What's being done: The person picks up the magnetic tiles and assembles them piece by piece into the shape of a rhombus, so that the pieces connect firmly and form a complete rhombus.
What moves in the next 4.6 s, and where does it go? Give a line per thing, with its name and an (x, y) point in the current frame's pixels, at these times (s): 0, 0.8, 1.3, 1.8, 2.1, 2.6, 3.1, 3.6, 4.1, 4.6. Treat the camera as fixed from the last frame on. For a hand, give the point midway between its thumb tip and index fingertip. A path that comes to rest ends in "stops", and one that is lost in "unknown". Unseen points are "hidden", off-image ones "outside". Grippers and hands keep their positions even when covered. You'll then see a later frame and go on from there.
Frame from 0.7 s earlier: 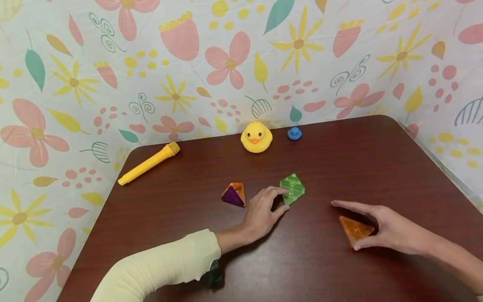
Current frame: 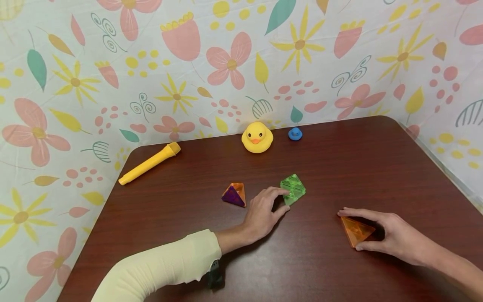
orange triangular magnetic tile: (356, 231) (349, 227) (347, 227) (345, 226) (341, 220) (318, 205) (299, 196) stops
right hand: (356, 232) (359, 226) (361, 226) (362, 225) (358, 218) (334, 201) (313, 193) stops

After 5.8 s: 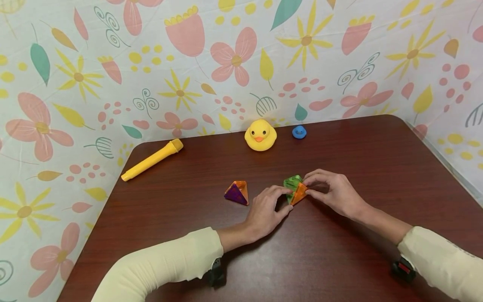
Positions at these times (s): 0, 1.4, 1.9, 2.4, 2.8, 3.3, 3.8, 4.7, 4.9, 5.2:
left hand: (301, 199) (301, 200) (300, 200) (292, 196) (262, 181) (247, 185) (245, 190) (245, 192) (247, 193) (250, 193)

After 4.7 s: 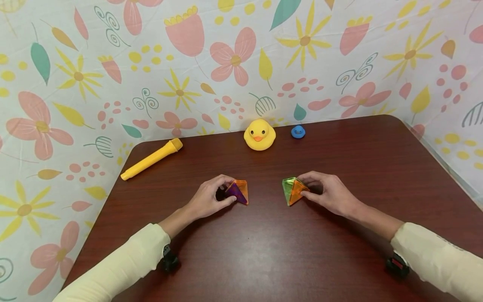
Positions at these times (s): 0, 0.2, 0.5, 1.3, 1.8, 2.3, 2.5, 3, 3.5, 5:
orange triangular magnetic tile: (297, 191) (297, 191) (294, 191) (287, 193) (284, 193) (281, 194) (281, 194) (281, 195) (281, 194) (276, 195)
green magnetic tile assembly: (288, 188) (288, 188) (285, 188) (279, 188) (276, 189) (273, 189) (273, 189) (274, 189) (273, 189) (274, 184)
purple and orange magnetic tile assembly: (238, 191) (239, 192) (243, 192) (255, 194) (258, 194) stops
left hand: (244, 191) (246, 192) (249, 192) (261, 193) (264, 193) (268, 193) (268, 194) (263, 195) stops
right hand: (307, 188) (307, 188) (305, 188) (298, 189) (294, 190) (292, 191) (293, 191) (298, 192) (297, 192) (293, 189)

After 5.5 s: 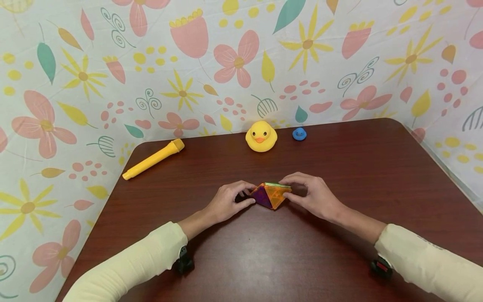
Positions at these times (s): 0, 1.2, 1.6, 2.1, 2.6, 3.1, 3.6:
right hand: (290, 191) (278, 195) (278, 195) (277, 195) (283, 193) (292, 190) (297, 188)

